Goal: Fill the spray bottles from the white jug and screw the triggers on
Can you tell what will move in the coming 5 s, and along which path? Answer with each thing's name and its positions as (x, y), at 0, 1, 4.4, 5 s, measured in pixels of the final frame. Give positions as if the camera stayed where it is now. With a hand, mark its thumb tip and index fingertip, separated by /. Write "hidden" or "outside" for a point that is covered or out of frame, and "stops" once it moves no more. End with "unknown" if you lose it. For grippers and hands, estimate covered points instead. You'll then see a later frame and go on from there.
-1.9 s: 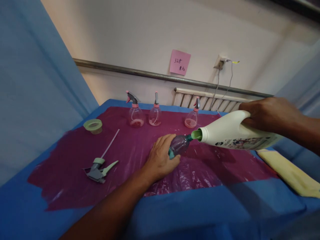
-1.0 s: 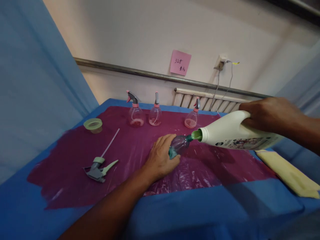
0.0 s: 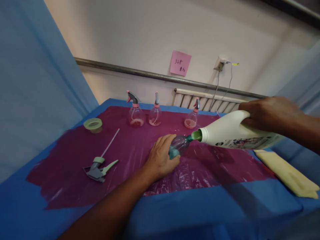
grey and green spray trigger: (97, 171) (97, 171) (174, 112) (189, 127)
right hand: (244, 119)/(244, 117) (245, 120)/(245, 118) (165, 119)/(165, 104) (182, 132)/(184, 125)

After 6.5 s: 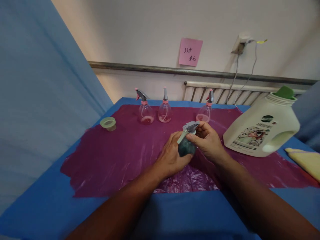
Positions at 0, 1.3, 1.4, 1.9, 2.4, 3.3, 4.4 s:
teal spray bottle: (186, 146) (187, 145) (187, 145) (187, 146) (187, 146) (186, 147) (185, 117)
grey and green spray trigger: (189, 129) (194, 129) (193, 129) (193, 129) (191, 129) (189, 129) (194, 100)
left hand: (189, 154)/(189, 134) (190, 154)/(187, 125) (190, 154)/(187, 126) (190, 154)/(187, 126) (190, 154)/(189, 128) (189, 154)/(184, 126) (184, 150)/(185, 131)
right hand: (186, 137)/(192, 128) (190, 136)/(193, 117) (192, 135)/(193, 118) (189, 136)/(194, 117) (189, 137)/(193, 117) (188, 140)/(189, 125) (187, 106)/(192, 102)

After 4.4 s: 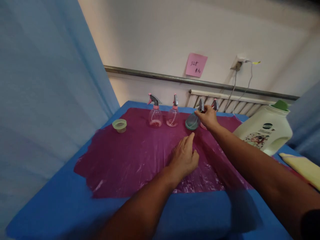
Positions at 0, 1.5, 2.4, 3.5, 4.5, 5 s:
clear pink spray bottle: (173, 118) (196, 142) (191, 151) (195, 150) (200, 147) (202, 146)
grey and pink spray trigger: (175, 101) (208, 119) (204, 130) hidden (176, 145) (125, 169)
left hand: (195, 151)/(195, 134) (204, 145)/(199, 128) (204, 154)/(200, 135) (206, 155)/(197, 133) unknown
right hand: (195, 111)/(199, 108) (201, 130)/(204, 125) (202, 140)/(208, 119) unknown

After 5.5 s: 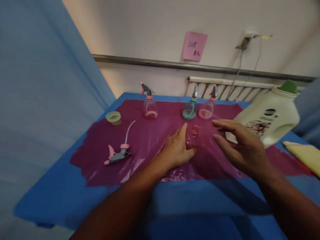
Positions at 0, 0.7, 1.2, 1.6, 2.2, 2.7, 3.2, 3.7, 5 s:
white detergent jug: (266, 119) (262, 121) (260, 121) (254, 127) (256, 125) (260, 121) (262, 119) stops

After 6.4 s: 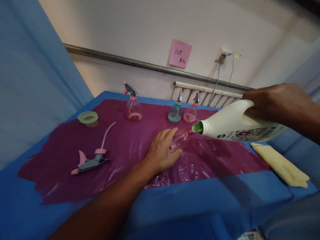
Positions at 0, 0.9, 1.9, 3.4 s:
white detergent jug: (238, 123) (239, 122) (234, 129) (213, 148)
right hand: (248, 110)/(249, 108) (248, 110)/(248, 107) (242, 116)/(245, 115) (168, 168)/(158, 168)

